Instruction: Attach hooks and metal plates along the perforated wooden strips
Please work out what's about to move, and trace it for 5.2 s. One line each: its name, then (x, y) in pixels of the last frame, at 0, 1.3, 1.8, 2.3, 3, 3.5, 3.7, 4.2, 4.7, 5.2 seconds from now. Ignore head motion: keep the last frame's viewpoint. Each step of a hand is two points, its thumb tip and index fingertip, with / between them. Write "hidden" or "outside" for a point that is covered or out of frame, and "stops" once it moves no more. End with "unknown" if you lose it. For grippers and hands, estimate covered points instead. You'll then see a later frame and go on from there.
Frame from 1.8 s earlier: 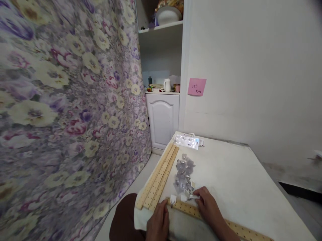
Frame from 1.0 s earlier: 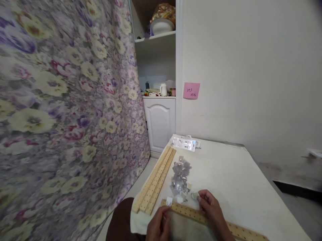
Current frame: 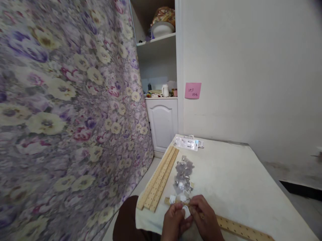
white adhesive hook: (187, 212) (187, 216) (185, 211) (186, 206) (185, 203) stops
left hand: (187, 209)/(183, 208) (187, 217)/(186, 215) (188, 213)/(183, 214) (186, 212)/(185, 215) (185, 213)/(187, 216) (185, 212)/(187, 215) (185, 212)/(187, 216) (186, 213)/(188, 216) (185, 214)/(186, 208) (186, 214)/(187, 208)
right hand: (193, 209)/(189, 208) (192, 219)/(188, 213) (193, 215)/(187, 210) (191, 206)/(187, 206) (191, 202)/(187, 202) (191, 203)/(187, 203) stops

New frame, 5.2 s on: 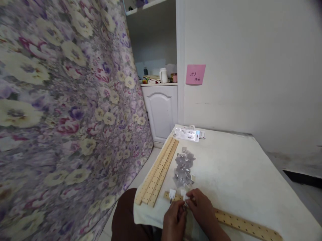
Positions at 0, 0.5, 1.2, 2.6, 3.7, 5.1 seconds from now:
white adhesive hook: hidden hidden hidden hidden (200, 194) (200, 211)
perforated wooden strip: (220, 216) (220, 216) (220, 216) (212, 215) (216, 218) (216, 218)
left hand: (186, 211)/(188, 204) (186, 211)/(188, 202) (185, 209)/(188, 203) (187, 222)/(181, 228) (201, 227)/(199, 229) (198, 210)/(196, 217)
right hand: (191, 201)/(188, 198) (190, 201)/(188, 198) (192, 202)/(189, 198) (201, 214)/(199, 207) (199, 195)/(199, 199) (210, 209)/(206, 203)

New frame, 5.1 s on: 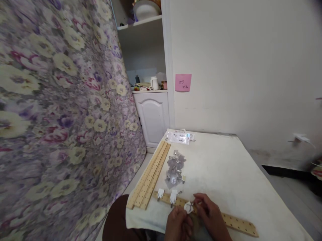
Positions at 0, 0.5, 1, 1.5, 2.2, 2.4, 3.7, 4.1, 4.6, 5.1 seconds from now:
white adhesive hook: (189, 208) (189, 209) (190, 210) (187, 208) (184, 204) stops
left hand: (186, 207)/(186, 215) (187, 209)/(186, 218) (189, 213)/(186, 218) (188, 217)/(185, 217) (186, 219)/(182, 218) (185, 219)/(182, 219) (185, 215)/(185, 212) (184, 216)/(185, 212) (183, 215)/(183, 212) (183, 217)/(183, 208)
right hand: (197, 204)/(194, 200) (195, 202)/(195, 210) (195, 204)/(194, 205) (191, 202)/(189, 204) (188, 198)/(185, 200) (190, 201)/(187, 200) (191, 207)/(184, 200) stops

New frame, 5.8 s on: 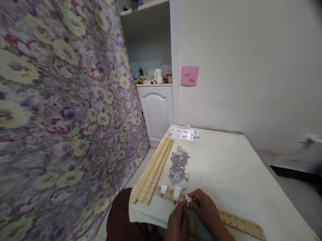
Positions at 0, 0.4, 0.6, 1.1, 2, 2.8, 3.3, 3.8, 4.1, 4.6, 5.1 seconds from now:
white adhesive hook: (178, 189) (178, 189) (178, 189) (178, 189) (207, 205) (205, 211) (208, 219) (211, 220) (211, 217) (205, 209) (204, 205)
left hand: (186, 211)/(188, 202) (186, 210)/(186, 203) (187, 212)/(187, 215) (187, 216)/(184, 219) (210, 232)/(208, 229) (206, 213)/(205, 222) (211, 221)/(210, 231) (205, 216)/(204, 220) (210, 224)/(208, 223) (211, 218)/(207, 221) (208, 218)/(206, 218)
right hand: (194, 204)/(189, 198) (195, 204)/(190, 194) (196, 196)/(191, 191) (187, 190)/(184, 190) (214, 204)/(212, 207) (213, 226)/(212, 225) (210, 218)/(207, 217) (213, 215)/(211, 216) (213, 212)/(209, 210) (208, 204)/(203, 203) (207, 199)/(204, 203)

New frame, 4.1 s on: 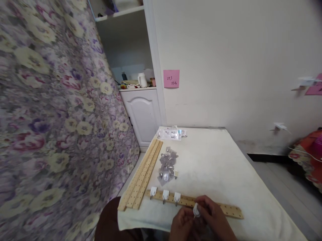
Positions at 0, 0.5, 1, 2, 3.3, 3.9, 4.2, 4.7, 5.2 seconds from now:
white adhesive hook: (196, 210) (191, 204) (191, 201) (191, 200) (192, 200) (192, 200) (192, 201) stops
left hand: (195, 217)/(195, 217) (196, 211)/(194, 215) (194, 212)/(194, 213) (194, 209)/(195, 212) (195, 208)/(196, 213) (195, 208)/(195, 213) (195, 210)/(195, 213) (191, 214)/(191, 216) (179, 206)/(179, 213)
right hand: (198, 206)/(196, 205) (194, 199)/(190, 199) (194, 195)/(191, 199) (196, 199)/(192, 199) (196, 200)/(193, 199) (197, 201)/(194, 199) (197, 202)/(194, 199) (198, 198)/(194, 195) (186, 190)/(182, 190)

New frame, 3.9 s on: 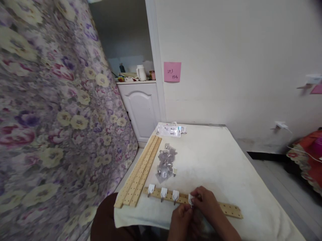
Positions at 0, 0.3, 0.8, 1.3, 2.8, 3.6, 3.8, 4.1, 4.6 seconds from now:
left hand: (194, 207)/(193, 212) (193, 209)/(193, 212) (189, 213)/(189, 215) (177, 205)/(177, 212) (177, 204)/(179, 209) (178, 205)/(179, 210) (178, 204)/(179, 209) (178, 206)/(178, 208) (179, 206)/(178, 213)
right hand: (196, 200)/(192, 197) (196, 200)/(192, 197) (196, 196)/(193, 194) (184, 189)/(180, 188) (181, 193)/(179, 196) (178, 197)/(179, 195) (179, 197)/(179, 194) (178, 197)/(178, 193) (200, 179)/(199, 181)

